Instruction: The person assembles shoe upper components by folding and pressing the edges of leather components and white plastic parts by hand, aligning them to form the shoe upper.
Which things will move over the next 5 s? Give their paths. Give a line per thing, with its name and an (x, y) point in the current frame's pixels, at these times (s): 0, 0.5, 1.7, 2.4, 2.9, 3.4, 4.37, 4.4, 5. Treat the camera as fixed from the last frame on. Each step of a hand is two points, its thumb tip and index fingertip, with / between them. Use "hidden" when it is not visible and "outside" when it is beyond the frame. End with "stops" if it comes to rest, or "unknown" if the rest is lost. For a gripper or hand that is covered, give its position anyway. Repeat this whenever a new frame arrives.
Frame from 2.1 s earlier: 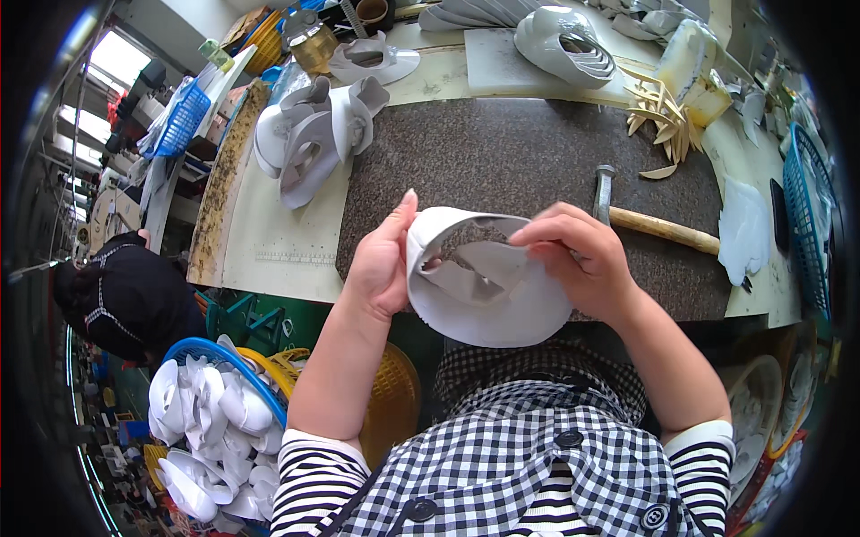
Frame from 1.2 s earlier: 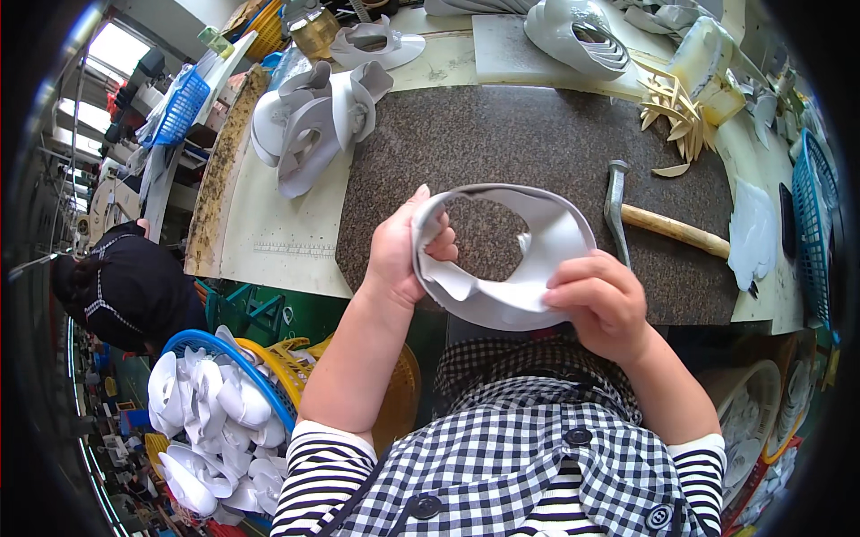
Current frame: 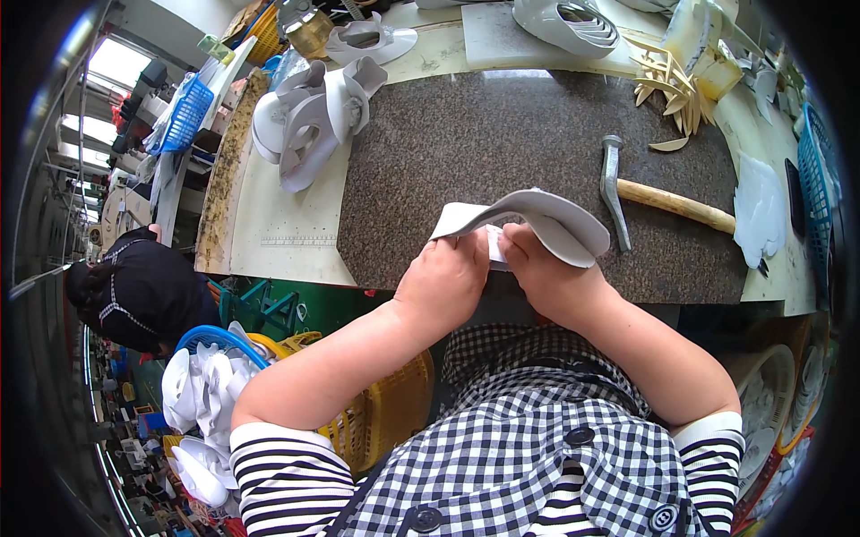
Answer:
white leather shoe upper: (524, 226) (498, 151) (515, 166) (514, 165) (514, 193) (531, 220) (493, 216) (485, 204) (450, 177)
left hand: (475, 270)/(475, 231) (478, 222)/(474, 221) (487, 216)/(479, 210) (494, 214)/(480, 215) (476, 260)/(478, 249) (485, 276)/(491, 250) (451, 267)/(448, 256) (452, 263)/(449, 250) (430, 242)/(430, 231)
right hand: (518, 257)/(512, 241) (514, 264)/(496, 229) (509, 266)/(499, 233) (506, 259)/(500, 226) (503, 265)/(479, 241) (530, 258)/(515, 235) (482, 265)/(474, 246) (487, 265)/(478, 247) (470, 246)/(472, 241)

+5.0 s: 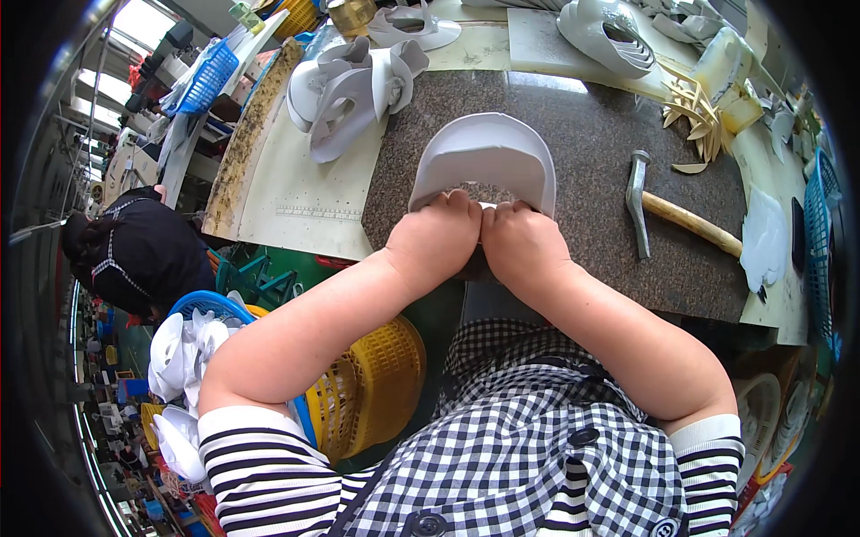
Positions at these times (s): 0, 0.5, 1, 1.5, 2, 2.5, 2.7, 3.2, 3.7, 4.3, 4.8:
white leather shoe upper: (484, 168) (474, 179) (474, 190) (484, 204) (505, 209) (529, 212) (520, 212) (515, 226) (510, 229) (504, 210) (504, 189)
left hand: (456, 229)/(457, 219) (448, 245)/(460, 227) (450, 261)/(459, 238) (457, 266)/(472, 237) (478, 265)/(480, 244) (486, 282)/(495, 253) (484, 275)/(490, 244) (477, 275)/(486, 251) (477, 277)/(486, 250) (472, 270)/(481, 245) (467, 240)/(476, 221)
right hand: (495, 238)/(497, 234) (496, 245)/(499, 236) (504, 255)/(507, 240) (518, 267)/(501, 232) (523, 279)/(513, 248) (521, 271)/(506, 234) (520, 274)/(503, 232) (520, 276)/(506, 235) (514, 276)/(505, 234) (516, 272)/(502, 237) (504, 254)/(502, 233)

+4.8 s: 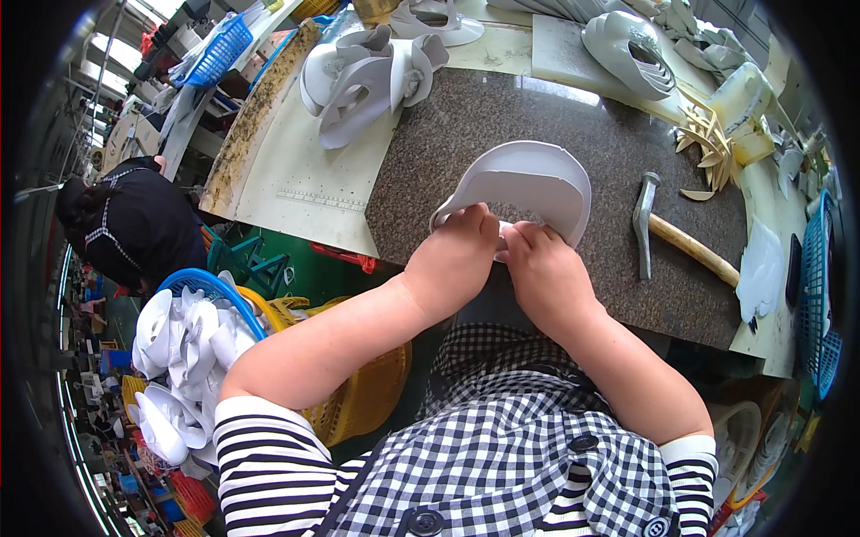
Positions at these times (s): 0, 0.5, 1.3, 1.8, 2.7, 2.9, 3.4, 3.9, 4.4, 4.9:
white leather shoe upper: (516, 195) (518, 176) (508, 165) (509, 167) (512, 168) (517, 168) (525, 217) (532, 226) (543, 257) (468, 235)
left hand: (474, 242)/(484, 224) (484, 231)/(485, 218) (487, 215)/(485, 215) (489, 216)/(486, 219) (490, 221)/(488, 218) (490, 227)/(488, 224) (473, 274)/(490, 246) (487, 280)/(499, 248) (502, 292)/(507, 278) (455, 291)/(461, 263)
right hand: (509, 260)/(509, 239) (522, 229)/(521, 217) (516, 220)/(517, 217) (514, 224)/(517, 219) (514, 233)/(517, 232) (519, 238)/(517, 237) (514, 276)/(507, 238) (518, 280)/(513, 241) (542, 300)/(527, 278) (495, 300)/(483, 263)

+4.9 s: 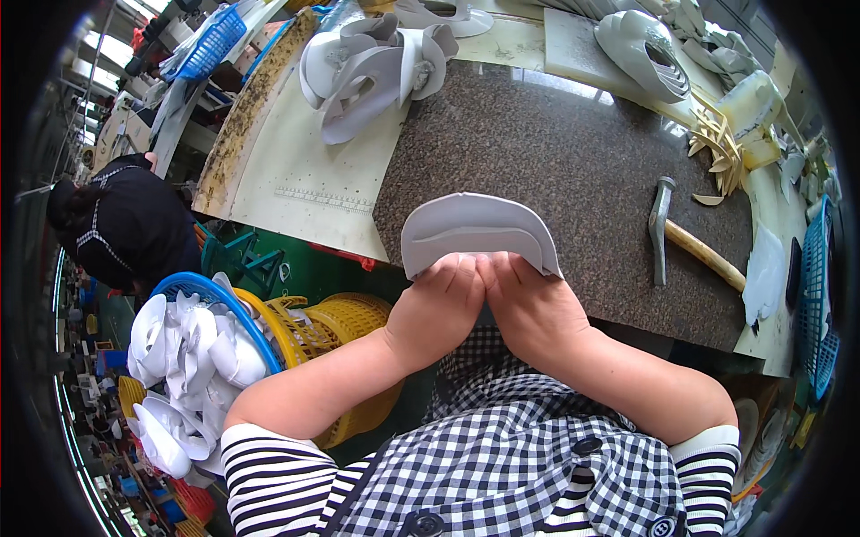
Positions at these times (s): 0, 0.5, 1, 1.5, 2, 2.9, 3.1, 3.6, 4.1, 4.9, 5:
white leather shoe upper: (480, 238) (509, 250) (565, 232) (559, 230) (547, 238) (541, 242) (537, 248) (544, 250) (540, 248) (550, 218) (547, 231)
left hand: (467, 297)/(473, 267) (475, 307)/(477, 279) (503, 292)/(504, 278) (490, 288)/(499, 261) (499, 284)/(516, 257) (487, 275)/(508, 253) (479, 281)/(505, 257) (508, 325)/(501, 268) (497, 309)/(509, 284) (540, 301)/(548, 255) (527, 311)/(532, 263)
right hand: (507, 305)/(494, 267) (525, 307)/(518, 274) (560, 314)/(540, 288) (555, 292)/(544, 259) (545, 296)/(539, 267) (546, 292)/(537, 271) (549, 306)/(533, 278) (560, 326)/(546, 291) (537, 315)/(526, 272) (560, 299)/(561, 241) (567, 298)/(564, 241)

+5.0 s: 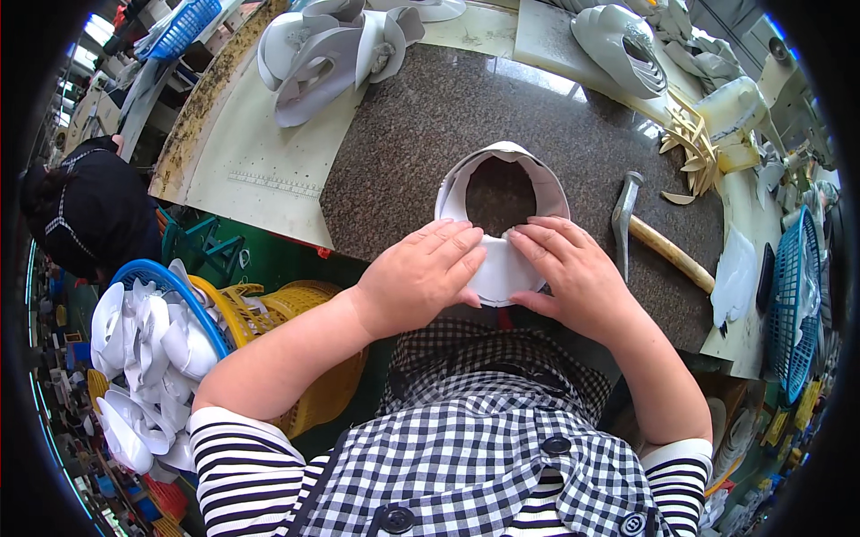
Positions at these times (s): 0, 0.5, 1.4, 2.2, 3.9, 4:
white leather shoe upper: (503, 222) (502, 223) (503, 229) (500, 238) (522, 224) (522, 228)
left hand: (478, 304)/(485, 254) (477, 260)/(483, 244) (476, 279)/(496, 256) (453, 323)/(481, 290) (514, 278)/(517, 240) (513, 279)/(515, 243)
right hand: (522, 293)/(520, 233) (535, 282)/(518, 245) (535, 291)/(518, 263) (528, 319)/(499, 286) (558, 264)/(562, 258) (559, 270)/(562, 261)

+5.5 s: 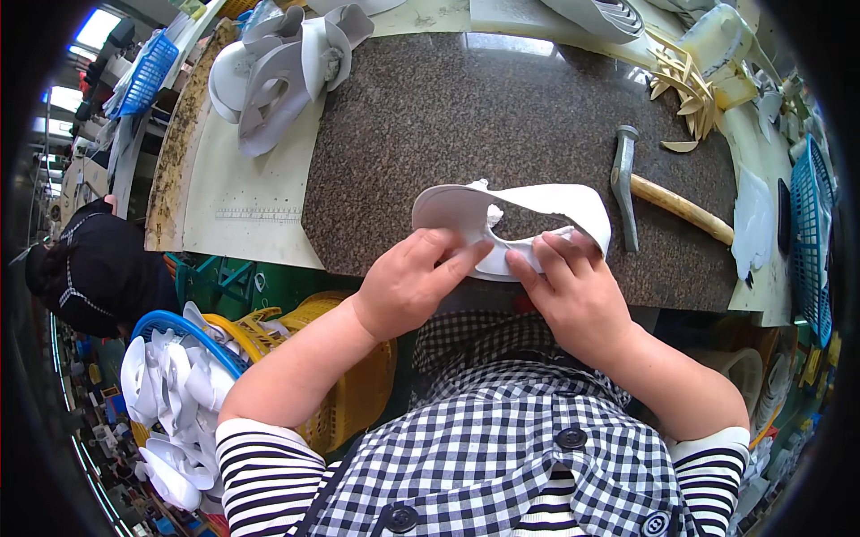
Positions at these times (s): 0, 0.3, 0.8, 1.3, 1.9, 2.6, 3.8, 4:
white leather shoe upper: (508, 228) (507, 219) (503, 221) (503, 220) (525, 239) (556, 278) (510, 250) (505, 247)
left hand: (451, 281)/(472, 253) (460, 259)/(463, 245) (455, 291)/(475, 250) (456, 299)/(474, 259) (502, 318)/(529, 271) (568, 301)/(579, 268) (474, 313)/(495, 271) (454, 313)/(474, 278)
right hand: (539, 291)/(524, 254) (508, 284)/(494, 249) (514, 297)/(487, 270) (518, 303)/(501, 274) (605, 240)/(604, 184) (613, 277)/(610, 230) (593, 261)/(593, 196) (588, 262)/(589, 200)

